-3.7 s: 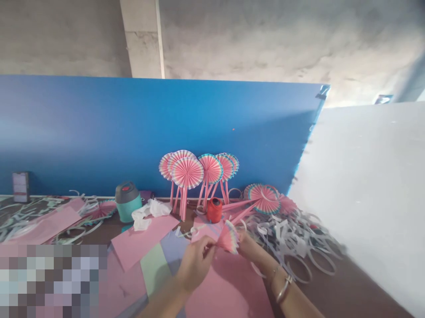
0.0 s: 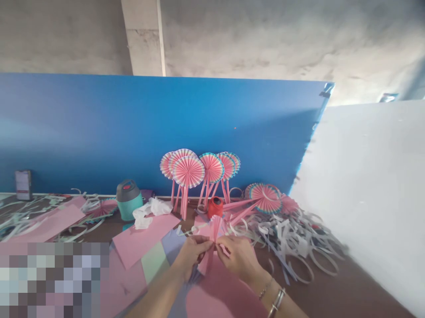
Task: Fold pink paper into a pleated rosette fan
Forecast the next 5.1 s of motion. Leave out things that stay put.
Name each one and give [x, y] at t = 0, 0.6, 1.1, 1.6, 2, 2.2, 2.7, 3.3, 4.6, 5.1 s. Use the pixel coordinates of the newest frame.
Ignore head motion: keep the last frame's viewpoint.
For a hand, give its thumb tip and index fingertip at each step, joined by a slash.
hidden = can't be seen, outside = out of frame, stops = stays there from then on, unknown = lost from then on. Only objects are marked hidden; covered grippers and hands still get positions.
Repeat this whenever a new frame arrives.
pleated pink paper fan: [214, 243] [203, 222] [211, 237] [222, 255] [224, 254] [214, 228] [206, 227] [224, 258] [183, 213] [197, 219]
left hand: [216, 241]/[211, 247] [200, 232]/[202, 231] [204, 243]/[211, 245] [211, 255]/[217, 247] [220, 257]/[216, 249] [208, 233]/[202, 228] [191, 231]/[197, 228] [213, 260]/[220, 253] [181, 223]/[181, 221] [190, 227]/[194, 228]
right hand: [220, 246]/[218, 250] [222, 242]/[221, 249] [222, 239]/[221, 245] [222, 235]/[221, 240] [226, 235]/[226, 238] [222, 238]/[224, 244] [220, 241]/[218, 245] [224, 237]/[225, 242] [212, 200]/[208, 201] [217, 233]/[215, 241]

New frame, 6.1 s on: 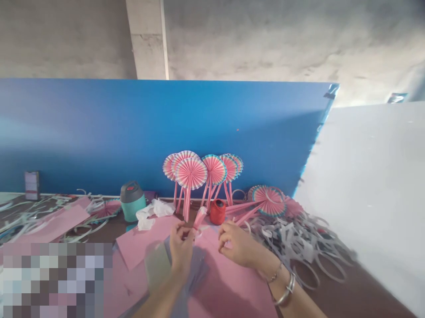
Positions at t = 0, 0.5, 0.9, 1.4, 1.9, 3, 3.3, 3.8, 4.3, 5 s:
pleated pink paper fan: [227, 259] [226, 259] [210, 223] [210, 235] [224, 237] [213, 239] [216, 241] [218, 241] [223, 249] [213, 254]
right hand: [223, 247]/[221, 252] [226, 230]/[224, 234] [223, 241]/[225, 243] [222, 239]/[224, 250] [227, 234]/[228, 240] [218, 247]/[220, 246] [221, 249]/[223, 246] [222, 251]/[225, 247] [230, 258]/[228, 256] [218, 248]/[214, 245]

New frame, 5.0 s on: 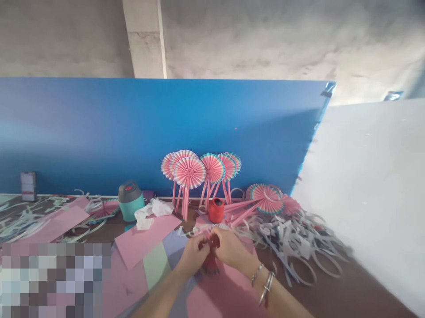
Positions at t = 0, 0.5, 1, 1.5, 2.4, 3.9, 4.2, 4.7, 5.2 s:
right hand: [216, 246]/[212, 243] [213, 251]/[213, 251] [215, 248]/[215, 254] [216, 250]/[215, 255] [216, 245]/[215, 247] [226, 253]/[223, 252] [229, 253]/[225, 252] [230, 253]/[228, 251] unknown

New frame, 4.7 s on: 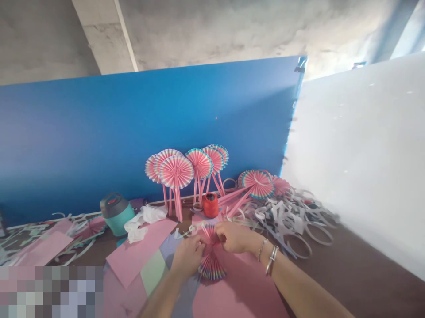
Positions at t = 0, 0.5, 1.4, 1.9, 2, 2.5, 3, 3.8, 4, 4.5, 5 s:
left hand: [201, 246]/[204, 249] [206, 245]/[210, 253] [206, 249]/[207, 248] [203, 251]/[205, 250] [203, 251]/[206, 250] [204, 249]/[207, 243] [203, 251]/[207, 251] [201, 248]/[204, 253] [200, 245]/[202, 251] [210, 247]/[212, 252] [213, 247]/[210, 258]

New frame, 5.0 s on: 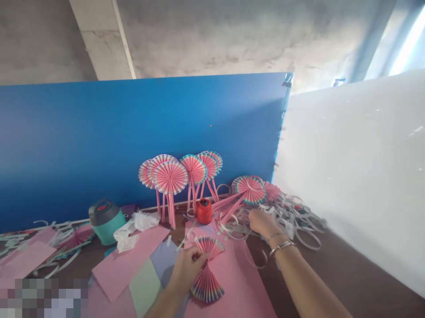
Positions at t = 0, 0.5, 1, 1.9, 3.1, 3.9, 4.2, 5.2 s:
dark-handled scissors: hidden [250, 220] [242, 214] [245, 198] [230, 239] [232, 249] [232, 249] hidden
left hand: [205, 254]/[202, 266] [205, 255]/[203, 266] [205, 251]/[202, 265] [200, 252]/[203, 248] [202, 255]/[201, 262] [195, 258]/[196, 259] [196, 261]/[201, 256] [196, 260]/[197, 271]
right hand: [251, 223]/[251, 223] [248, 215]/[249, 219] [241, 207]/[245, 213] [243, 201]/[244, 211] [241, 246]/[231, 246] [245, 254]/[233, 251] [246, 254]/[233, 251] unknown

